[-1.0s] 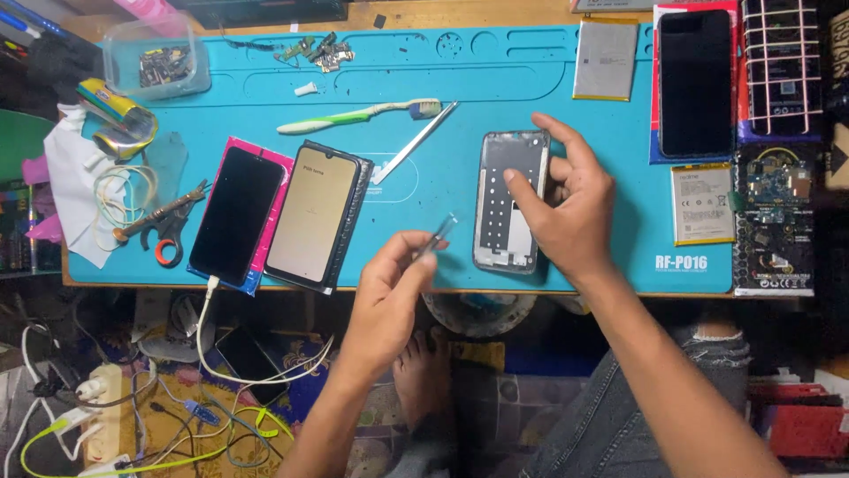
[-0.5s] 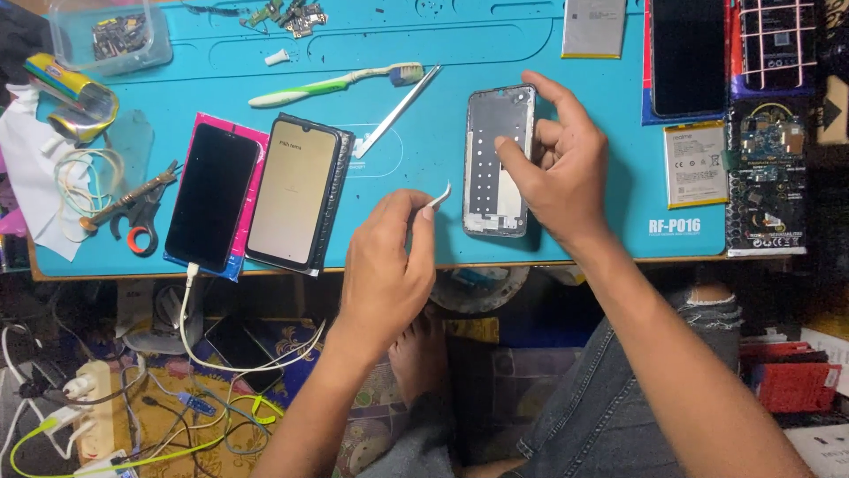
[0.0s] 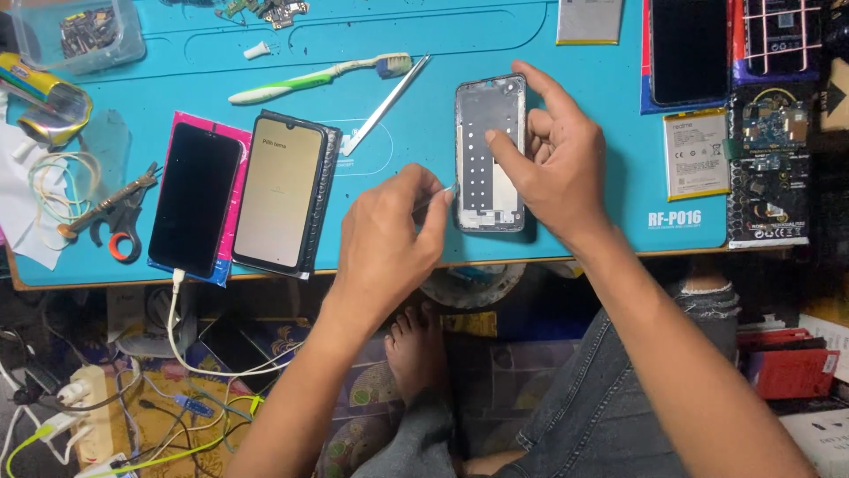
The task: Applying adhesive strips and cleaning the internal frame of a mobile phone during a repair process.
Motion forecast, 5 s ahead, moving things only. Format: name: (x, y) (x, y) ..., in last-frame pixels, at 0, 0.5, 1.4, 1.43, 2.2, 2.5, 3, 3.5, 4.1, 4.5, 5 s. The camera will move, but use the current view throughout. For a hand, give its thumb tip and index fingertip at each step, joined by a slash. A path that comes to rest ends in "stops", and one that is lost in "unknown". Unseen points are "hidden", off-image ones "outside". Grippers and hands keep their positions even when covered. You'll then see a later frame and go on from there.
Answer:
curved metal tweezers: (432, 199) (428, 197) (429, 233) (428, 233) (434, 221) (440, 216) (442, 194) (295, 277) (261, 279) (330, 270) (430, 227)
left hand: (444, 196)/(432, 204) (441, 189)/(432, 205) (441, 226)/(437, 240) (441, 226)/(437, 239) (441, 219)/(438, 231) (441, 216)/(439, 224) (441, 192)/(438, 205) (306, 269)/(315, 256) (268, 273)/(269, 252) (338, 269)/(349, 251) (440, 221)/(439, 231)

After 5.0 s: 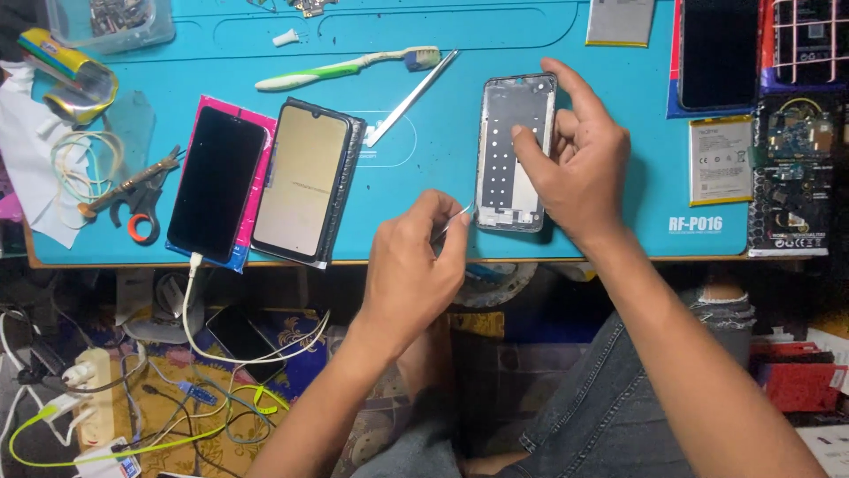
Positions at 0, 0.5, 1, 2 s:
curved metal tweezers: (451, 222) (419, 225) (279, 249) (455, 219)
left hand: (462, 215)/(459, 226) (428, 221)/(430, 229) (285, 248)/(284, 238) (464, 216)/(461, 222)

